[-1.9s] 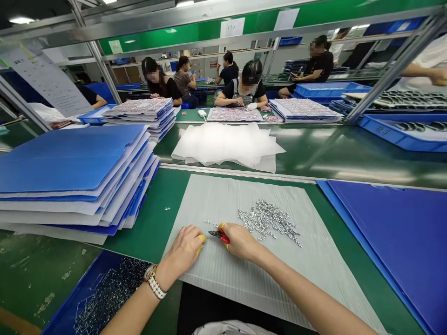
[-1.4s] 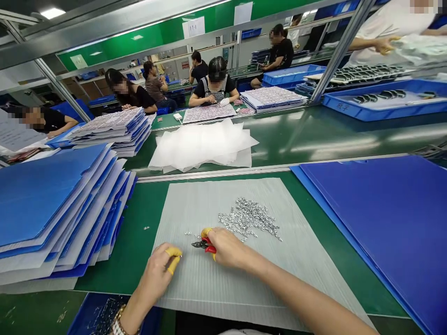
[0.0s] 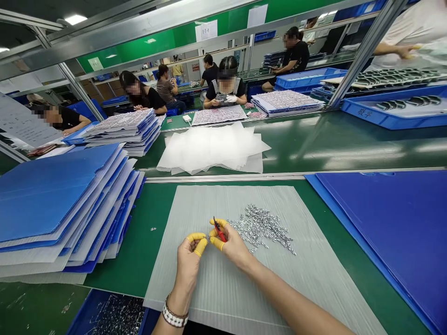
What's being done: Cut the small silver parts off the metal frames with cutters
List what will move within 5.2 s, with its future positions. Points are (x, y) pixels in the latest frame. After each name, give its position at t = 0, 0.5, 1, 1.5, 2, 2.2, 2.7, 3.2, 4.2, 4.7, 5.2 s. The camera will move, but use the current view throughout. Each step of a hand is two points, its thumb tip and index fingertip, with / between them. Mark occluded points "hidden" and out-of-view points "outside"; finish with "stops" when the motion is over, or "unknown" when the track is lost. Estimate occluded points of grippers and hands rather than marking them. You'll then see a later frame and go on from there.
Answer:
red-handled cutters: (219, 231) (221, 229) (214, 238) (200, 241) (204, 239) (206, 237) (213, 233) (214, 232) (217, 230) (217, 228) (220, 230)
small silver sprue piece: (208, 238) (212, 236) (202, 241) (192, 239) (190, 237) (193, 238) (207, 244) (207, 243) (206, 237) (206, 235) (207, 234)
left hand: (206, 239)/(204, 236) (212, 237)/(211, 234) (190, 239)/(196, 235) (188, 241)/(195, 237) (188, 234)/(189, 234) (199, 242)/(201, 243) (205, 247)/(207, 248) (203, 246)/(207, 246) (203, 237)/(201, 235) stops
right hand: (210, 238)/(210, 223) (214, 236)/(214, 222) (220, 241)/(213, 235) (211, 243)/(204, 240) (211, 241)/(204, 237) (211, 244)/(204, 234) (210, 240)/(204, 225) (206, 240)/(203, 224) (207, 235)/(208, 221) stops

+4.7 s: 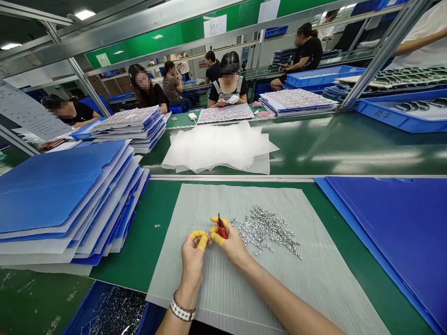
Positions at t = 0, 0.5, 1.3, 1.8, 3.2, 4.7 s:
red-handled cutters: (221, 228) (225, 231) (228, 229) (244, 229) (244, 231) (238, 249)
small silver sprue piece: (210, 234) (211, 234) (211, 234) (221, 234) (222, 238) (223, 243)
left hand: (207, 234)/(206, 234) (208, 236)/(203, 234) (206, 234)/(201, 230) (219, 231)/(213, 226) (222, 239)/(218, 236) (222, 246)/(220, 240)
right hand: (211, 233)/(212, 219) (213, 234)/(215, 221) (220, 231)/(219, 219) (234, 230)/(233, 217) (237, 235)/(234, 223) (246, 252)/(243, 249)

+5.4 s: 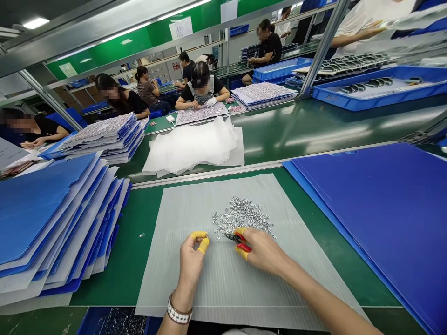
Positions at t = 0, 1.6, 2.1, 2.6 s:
translucent foam work sheet: (229, 242) (210, 221) (150, 269) (150, 269)
left hand: (208, 239)/(206, 234) (167, 221)/(166, 215) (61, 236)/(54, 222) (15, 227)/(20, 219)

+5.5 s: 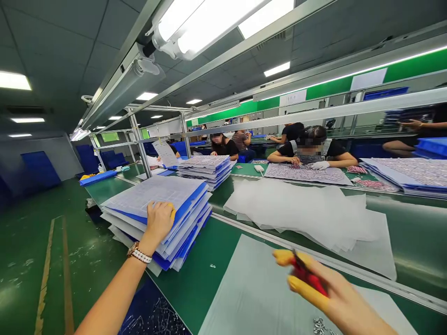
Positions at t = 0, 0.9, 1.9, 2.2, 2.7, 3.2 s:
red-handled cutters: (306, 273) (198, 179) (353, 198) (363, 177) (345, 213) (346, 225)
white foam separator sheet: (154, 195) (159, 188) (269, 191) (280, 186) (281, 195) (294, 201)
left hand: (174, 210)/(176, 210) (121, 187)/(120, 184) (252, 212)/(254, 213) (256, 188)/(258, 188) (261, 209)/(262, 210) (265, 212)/(262, 213)
right hand: (271, 256)/(270, 243) (188, 175)/(187, 169) (336, 194)/(334, 194) (343, 177)/(345, 172) (336, 215)/(339, 217) (338, 228)/(343, 228)

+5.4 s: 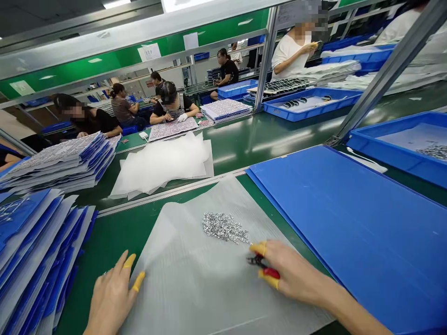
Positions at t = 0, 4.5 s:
left hand: (138, 272)/(136, 263) (147, 253)/(159, 241)

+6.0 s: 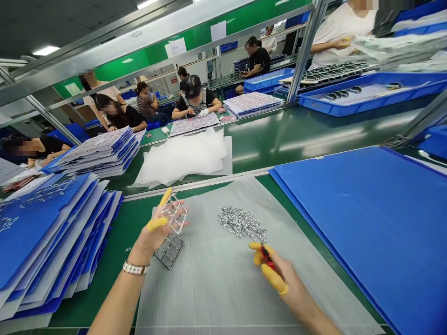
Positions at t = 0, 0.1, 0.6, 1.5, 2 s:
red-handled cutters: (269, 261) (257, 263) (209, 272) (192, 263) (191, 263)
silver metal frame: (173, 214) (173, 229) (193, 263) (186, 259) (187, 258)
left hand: (173, 216)/(176, 194) (158, 223)/(175, 205) (170, 247)/(191, 236) (174, 249)/(189, 239) (174, 250)/(189, 239)
right hand: (262, 262)/(250, 248) (254, 267)/(245, 250) (211, 278)/(205, 258) (193, 270)/(196, 255) (194, 269)/(197, 256)

